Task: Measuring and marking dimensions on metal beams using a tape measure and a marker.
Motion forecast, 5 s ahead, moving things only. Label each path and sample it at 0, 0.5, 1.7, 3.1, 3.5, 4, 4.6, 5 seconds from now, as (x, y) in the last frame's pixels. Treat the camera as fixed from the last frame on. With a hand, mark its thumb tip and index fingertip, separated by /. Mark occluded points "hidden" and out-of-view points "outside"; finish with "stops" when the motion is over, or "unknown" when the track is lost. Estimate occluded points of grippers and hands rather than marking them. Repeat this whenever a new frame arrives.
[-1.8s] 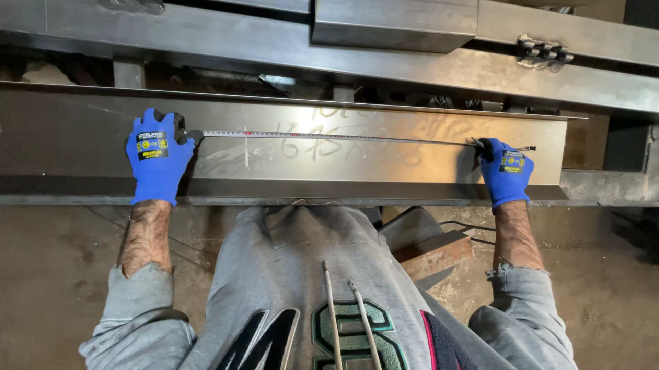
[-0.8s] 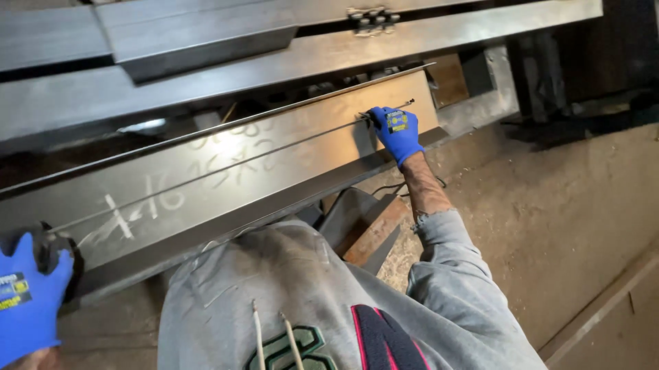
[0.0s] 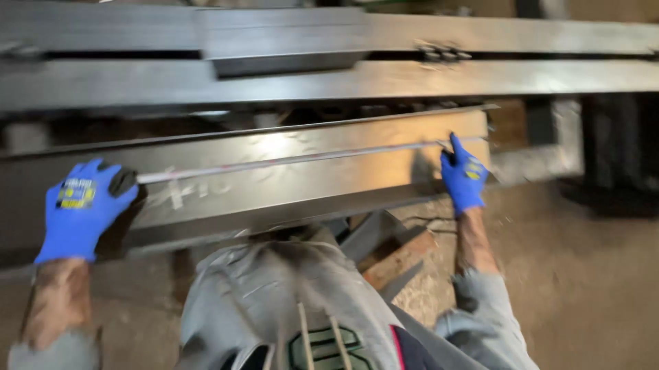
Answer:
tape measure: (283, 161) (263, 155) (238, 145) (224, 142) stops
thin gray marker: (444, 147) (390, 163) (350, 148) (347, 137) stops
left hand: (134, 188)/(118, 173) outside outside outside outside outside stops
right hand: (443, 154)/(453, 135) (388, 168)/(392, 152) (348, 157)/(348, 141) (343, 146)/(346, 132) stops

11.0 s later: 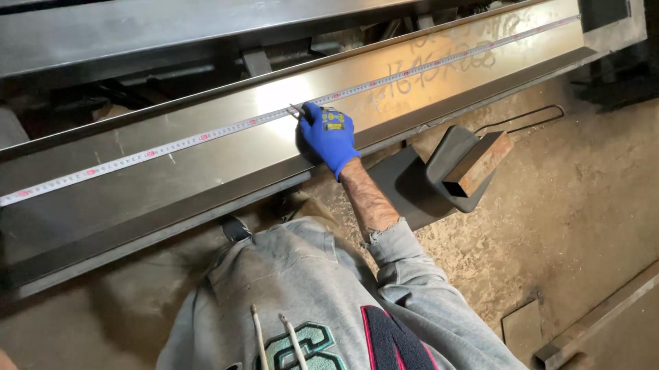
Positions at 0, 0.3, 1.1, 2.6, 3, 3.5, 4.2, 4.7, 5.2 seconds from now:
tape measure: hidden (313, 111) (295, 120) (315, 118) stops
thin gray marker: (298, 110) (275, 129) (273, 140) (344, 122) stops
right hand: (302, 119)/(307, 109) (282, 136)/(285, 124) (277, 153)/(284, 129) (343, 131)/(348, 120) stops

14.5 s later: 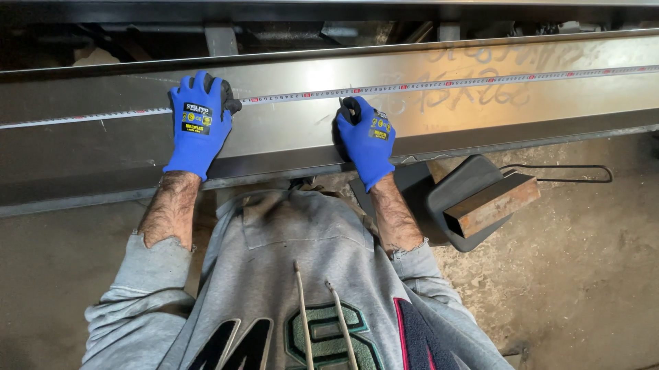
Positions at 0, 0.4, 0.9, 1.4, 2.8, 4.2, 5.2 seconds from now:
thin gray marker: (342, 105) (342, 105) (343, 107) (344, 110) (346, 105) (354, 115) (349, 113)
right hand: (340, 114)/(347, 103) (337, 118)/(348, 102) (343, 105)/(345, 103) (342, 121)/(349, 111) (341, 112)/(355, 96) (350, 123)/(357, 113) (346, 125)/(355, 108)

